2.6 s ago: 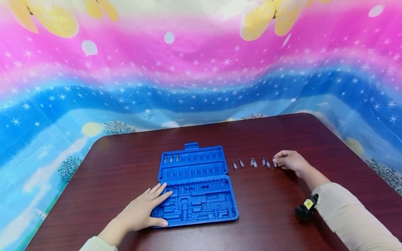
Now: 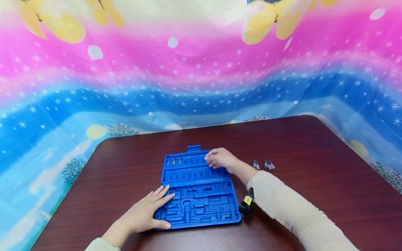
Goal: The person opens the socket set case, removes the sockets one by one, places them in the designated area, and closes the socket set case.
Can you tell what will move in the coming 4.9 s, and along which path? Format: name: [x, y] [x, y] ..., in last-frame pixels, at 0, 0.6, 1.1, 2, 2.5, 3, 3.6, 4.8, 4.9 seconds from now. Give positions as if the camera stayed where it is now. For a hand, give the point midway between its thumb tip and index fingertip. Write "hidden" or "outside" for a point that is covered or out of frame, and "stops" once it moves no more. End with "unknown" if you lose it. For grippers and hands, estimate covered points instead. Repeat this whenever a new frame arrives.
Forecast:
silver bit socket: [180, 160] [180, 160] [180, 160] [180, 160] [180, 159] [187, 155] [212, 157] [278, 157] [279, 160]
right hand: [207, 159] [184, 155] [181, 154] [179, 156] [181, 153] [189, 150] [214, 153] [278, 153] [279, 155]

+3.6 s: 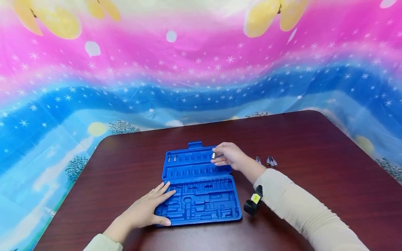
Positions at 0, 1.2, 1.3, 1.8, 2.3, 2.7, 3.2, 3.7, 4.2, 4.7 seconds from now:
silver bit socket: [214, 155] [281, 155] [281, 157] [284, 161] stops
right hand: [216, 150] [281, 150] [282, 152] [283, 158] [285, 159] [285, 158] [280, 155] [241, 161] [201, 161] [181, 154]

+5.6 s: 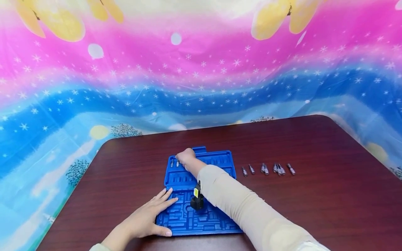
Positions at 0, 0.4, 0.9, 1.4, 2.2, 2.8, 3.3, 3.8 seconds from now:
silver bit socket: [178, 163] [177, 163] [176, 159] [180, 154] [220, 162] [261, 166] [293, 168] [303, 167]
right hand: [179, 158] [180, 159] [177, 158] [180, 148] [222, 155] [261, 162] [293, 164] [303, 165]

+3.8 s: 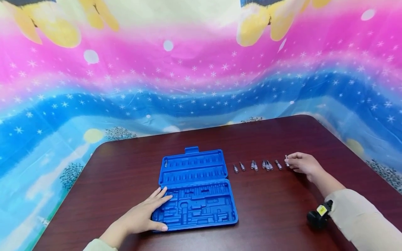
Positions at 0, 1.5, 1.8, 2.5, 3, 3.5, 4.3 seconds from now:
right hand: [288, 160] [292, 159] [290, 153] [234, 153] [194, 156] [170, 157] [165, 156]

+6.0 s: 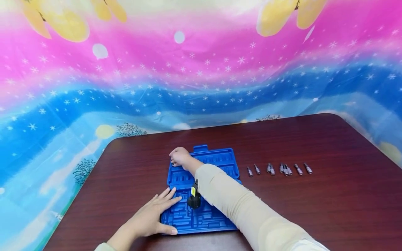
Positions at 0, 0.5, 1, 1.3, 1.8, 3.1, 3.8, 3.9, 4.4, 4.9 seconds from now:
silver bit socket: [172, 162] [172, 164] [172, 161] [190, 159] [244, 156] [320, 169] [320, 170] [319, 170] [316, 170] [315, 171]
right hand: [172, 155] [173, 165] [173, 159] [191, 155] [245, 151] [319, 166] [319, 167] [319, 167] [319, 167] [314, 159]

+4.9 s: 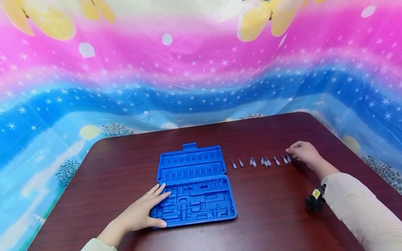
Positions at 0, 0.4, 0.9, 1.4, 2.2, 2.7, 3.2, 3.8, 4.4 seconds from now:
blue plastic socket case: [194, 185] [194, 185] [194, 185] [194, 185] [190, 185] [189, 194] stops
right hand: [289, 151] [257, 146] [226, 146] [217, 143] [216, 156] [215, 181] [214, 198] [214, 204] [214, 203]

